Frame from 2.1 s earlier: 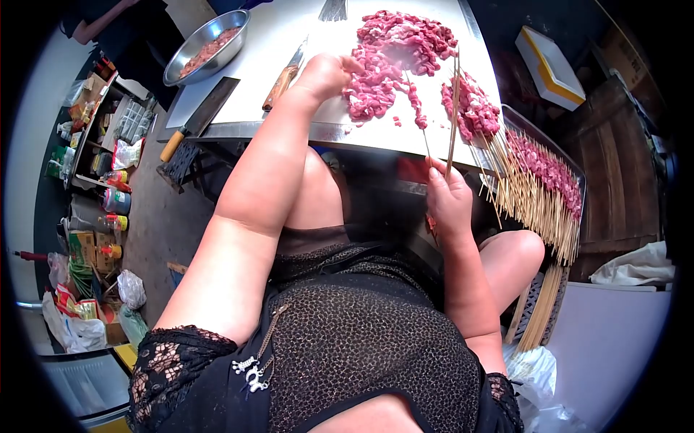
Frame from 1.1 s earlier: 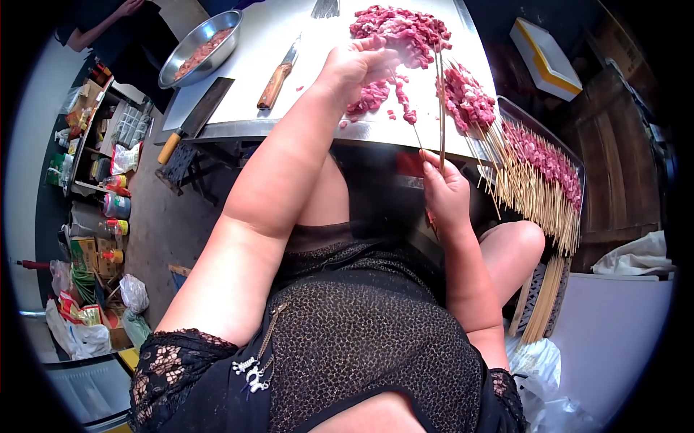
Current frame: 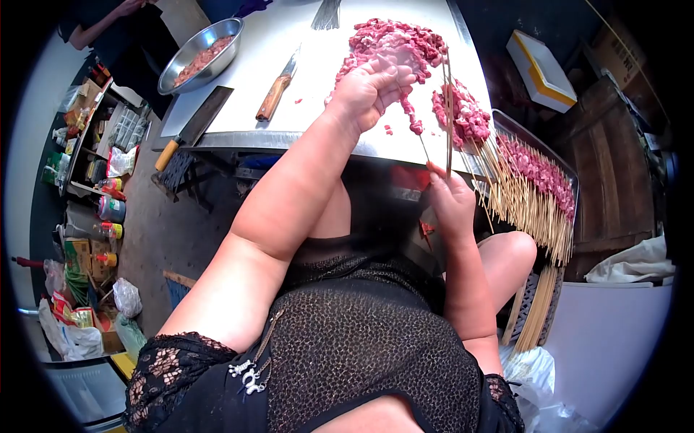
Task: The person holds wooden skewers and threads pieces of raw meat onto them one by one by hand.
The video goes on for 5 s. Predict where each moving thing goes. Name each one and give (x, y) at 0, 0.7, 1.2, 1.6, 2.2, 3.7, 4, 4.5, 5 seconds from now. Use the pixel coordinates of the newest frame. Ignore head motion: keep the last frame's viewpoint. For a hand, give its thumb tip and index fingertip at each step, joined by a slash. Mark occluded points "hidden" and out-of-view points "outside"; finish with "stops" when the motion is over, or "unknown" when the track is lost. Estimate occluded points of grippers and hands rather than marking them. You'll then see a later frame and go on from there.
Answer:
wooden skewer with meat: (415, 123) (431, 125) (415, 127) (398, 137) (449, 127) hidden hidden hidden hidden
few wooden skewers: (449, 124) (461, 129) (449, 121) (421, 129) (466, 132) (435, 141) (427, 133) (429, 129) (434, 128)
raw meat piece: (395, 67) (418, 79) hidden hidden hidden hidden hidden hidden hidden
raw meat piece: hidden hidden hidden hidden hidden (370, 68) (374, 62) (381, 65) (384, 60)
left hand: (394, 66)/(397, 63) (408, 70)/(420, 73) (397, 73)/(413, 80) (385, 60)/(410, 83) (361, 41)/(381, 53) (362, 64)/(374, 70) (370, 62)/(387, 67) (375, 63)/(392, 62) (376, 59)/(393, 58)
right hand: (432, 175)/(428, 165) (445, 178)/(442, 166) (425, 170)/(419, 158) (408, 180)/(406, 167) (460, 175)/(460, 156) (428, 187)/(426, 178) (425, 181)/(421, 174) (424, 176)/(421, 169) (431, 173)/(428, 164)

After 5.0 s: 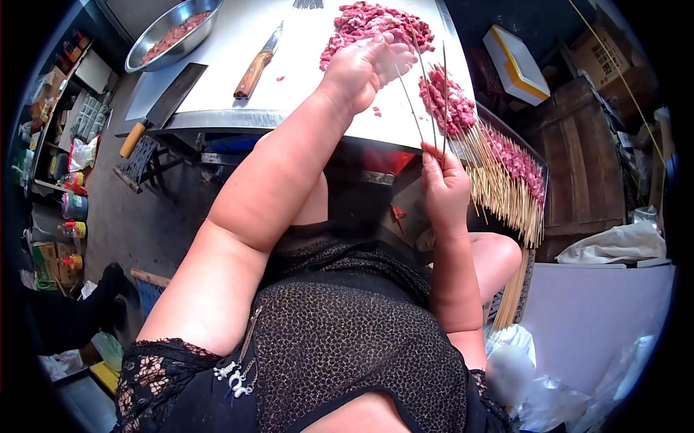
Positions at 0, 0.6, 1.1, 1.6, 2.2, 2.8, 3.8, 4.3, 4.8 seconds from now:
few wooden skewers: (430, 111) (434, 115) (432, 118) (428, 114) (433, 117) (432, 113) (429, 103) (407, 105) (417, 104)
raw meat piece: (386, 41) (398, 49) (390, 44) (396, 49) (387, 39) (394, 48) (414, 108) (386, 113) (397, 113)
left hand: (379, 39)/(394, 40) (391, 48)/(405, 53) (382, 42)/(399, 43) (388, 48)/(403, 48) (380, 40)/(396, 38) (385, 44)/(403, 45) (338, 62)/(334, 57) (344, 42)/(353, 38) (355, 31)/(370, 35)
right hand: (427, 156)/(423, 147) (429, 160)/(425, 151) (427, 164)/(422, 156) (423, 156)/(419, 147) (426, 162)/(421, 153) (426, 160)/(421, 150) (422, 146)/(416, 135) (402, 149)/(394, 141) (408, 150)/(402, 142)

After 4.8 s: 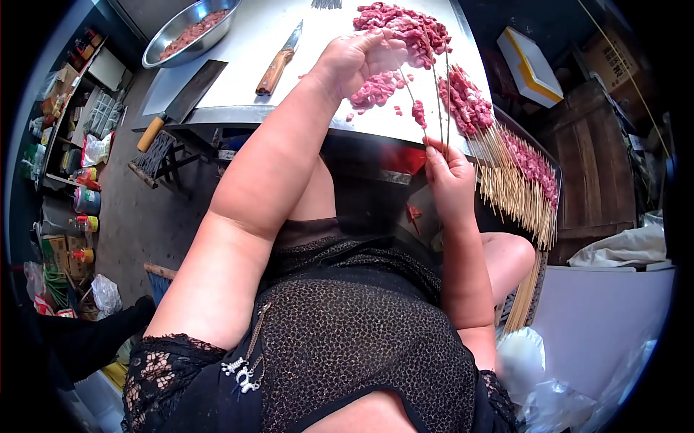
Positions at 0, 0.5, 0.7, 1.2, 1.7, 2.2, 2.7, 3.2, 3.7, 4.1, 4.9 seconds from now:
few wooden skewers: (438, 104) (443, 103) (443, 104) (479, 84) (477, 97) (469, 103) (450, 106) (450, 113) (454, 113) stops
raw meat piece: (419, 113) (424, 111) (423, 109) (432, 109) (441, 110) (450, 111) (431, 115) (431, 124) (436, 123) (436, 118) (436, 115)
raw meat piece: hidden hidden hidden hidden hidden hidden (389, 40) (387, 39) (401, 46) (414, 51) (424, 54)
left hand: (378, 31)/(392, 35) (389, 37)/(402, 39) (394, 39)/(407, 40) (397, 38)/(399, 37) (385, 76)/(388, 70) (398, 55)/(401, 53) (391, 34)/(399, 45) (398, 46)/(399, 45) (408, 54)/(410, 51) (415, 54)/(419, 58) (421, 49)/(431, 55)
right hand: (430, 149)/(424, 141) (436, 148)/(431, 139) (435, 146)/(430, 137) (464, 126)/(457, 116) (462, 141)/(456, 131) (457, 147)/(451, 138) (442, 150)/(435, 143) (442, 158)/(436, 151) (447, 158)/(441, 151) (447, 154)/(441, 146) (444, 151)/(437, 142)

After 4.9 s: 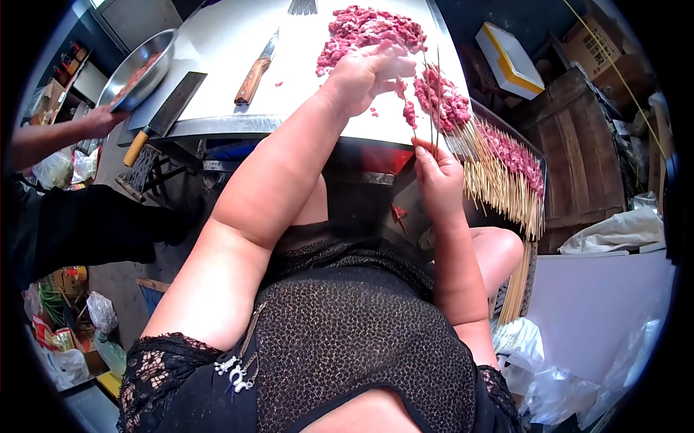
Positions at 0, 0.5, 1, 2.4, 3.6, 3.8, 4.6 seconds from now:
few wooden skewers: (429, 106) (421, 92) hidden (395, 73) (489, 75) (500, 85) (456, 99)
bundle of meat skewers: (450, 113) (450, 113) (450, 113) (489, 115) hidden hidden hidden
left hand: (392, 50)/(402, 55) (380, 49)/(391, 52) (383, 37)/(402, 51) (398, 31)/(421, 50) (380, 26)/(376, 23) (387, 40)/(379, 34) (399, 32)/(406, 37)
right hand: (419, 149)/(413, 141) (411, 134)/(404, 125) (415, 145)/(408, 135) (499, 170)/(500, 164) (494, 120)/(479, 127) (499, 131)/(489, 130) (468, 142)/(461, 136)

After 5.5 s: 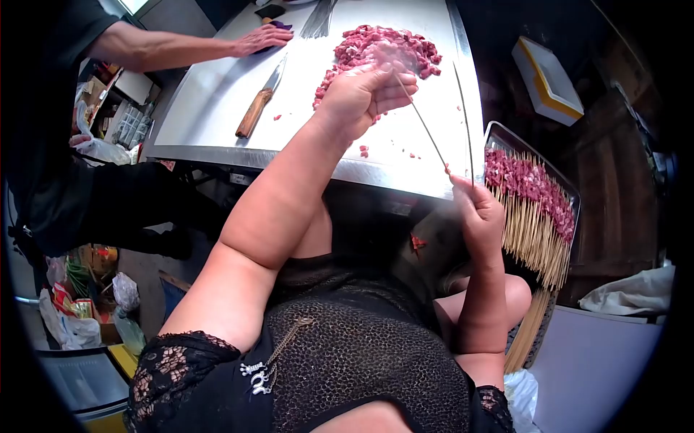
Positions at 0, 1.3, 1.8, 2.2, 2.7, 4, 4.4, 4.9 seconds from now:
few wooden skewers: (448, 132) (445, 124) (464, 132) (464, 136) (460, 146) (439, 145) (433, 144) (449, 142)
raw meat piece: (388, 68) (440, 112) (454, 133) (452, 135) (448, 146) (429, 149) (419, 146) (439, 145)
left hand: (385, 67)/(402, 72) (443, 116)/(452, 124) (360, 96)/(360, 90) (360, 115)/(353, 110) (390, 60)/(397, 59) (388, 55)/(380, 43) (391, 52)/(377, 37) (372, 65)/(370, 52)
right hand: (458, 190)/(453, 178) (453, 183)/(445, 170) (466, 182)/(457, 172) (463, 183)/(455, 173) (462, 190)/(455, 179) (445, 191)/(442, 178) (435, 189)/(431, 175) (450, 189)/(445, 176)

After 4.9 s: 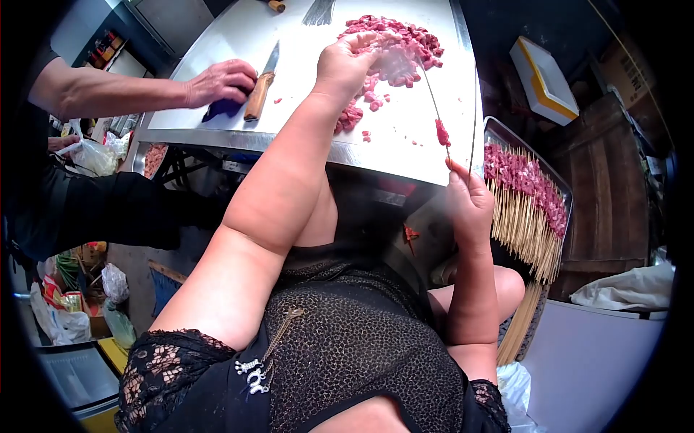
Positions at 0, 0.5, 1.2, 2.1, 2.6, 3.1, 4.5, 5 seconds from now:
few wooden skewers: (453, 130) (453, 134) (578, 207) (446, 130) (442, 135) stops
raw meat piece: (442, 133) (443, 136) (590, 198) (433, 132) (431, 140) (428, 143) (432, 146) (429, 140)
left hand: (381, 52)/(379, 39) (381, 44)/(386, 42) (360, 47)/(377, 48) (371, 46)/(387, 53) (389, 48)/(400, 52) (394, 54)/(410, 59) stops
right hand: (453, 176)/(448, 163) (457, 181)/(456, 168) (555, 222)/(545, 226) (456, 175)/(451, 155) (449, 182)/(446, 164) (444, 184)/(443, 166) (446, 184)/(443, 168) (441, 180)/(438, 164)

